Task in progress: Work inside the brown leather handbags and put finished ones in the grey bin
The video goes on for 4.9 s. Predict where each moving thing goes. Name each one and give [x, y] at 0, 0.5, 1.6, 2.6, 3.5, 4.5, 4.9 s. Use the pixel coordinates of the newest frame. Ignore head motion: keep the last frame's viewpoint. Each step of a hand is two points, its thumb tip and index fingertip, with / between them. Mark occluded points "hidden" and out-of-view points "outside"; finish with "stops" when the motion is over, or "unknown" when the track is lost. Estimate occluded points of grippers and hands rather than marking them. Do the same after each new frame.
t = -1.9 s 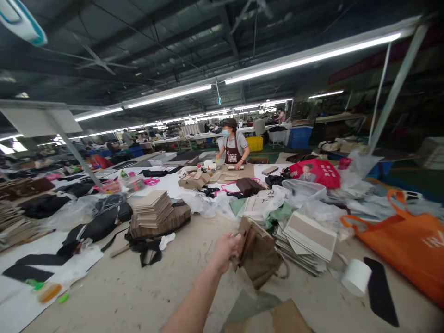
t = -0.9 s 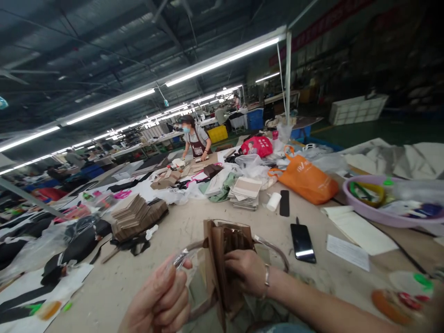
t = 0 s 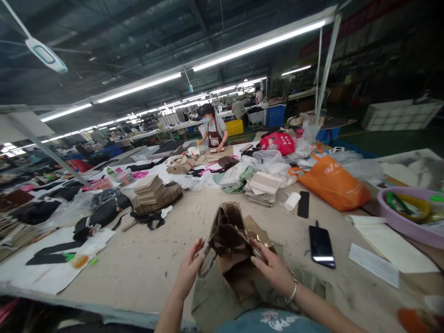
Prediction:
left hand: [205, 252]/[202, 239] [220, 235]/[220, 227] [217, 233]/[220, 230] [214, 228]/[217, 229] [215, 229]/[217, 232] [213, 225]/[215, 229] [213, 226]/[215, 228]
right hand: [253, 255]/[251, 238] [246, 249]/[245, 235] [223, 228]/[225, 227] [223, 215]/[228, 216] [222, 213]/[227, 215] [229, 206]/[229, 204] [228, 205]/[229, 206]

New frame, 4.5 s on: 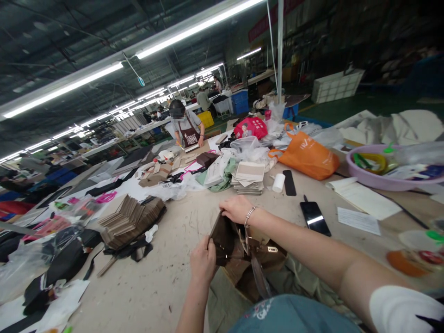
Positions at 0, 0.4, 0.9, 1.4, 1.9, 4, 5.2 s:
left hand: [210, 240]/[214, 244] [211, 242]/[214, 243] [217, 223]/[216, 229] [221, 219]/[221, 218] [220, 216]/[221, 220] [207, 228]/[211, 239] [240, 228]/[243, 223]
right hand: [223, 213]/[223, 210] [222, 212]/[223, 213] [222, 213]/[223, 213] [223, 211]/[224, 214] [232, 212]/[225, 202] [246, 222]/[246, 220] [250, 222]/[243, 220]

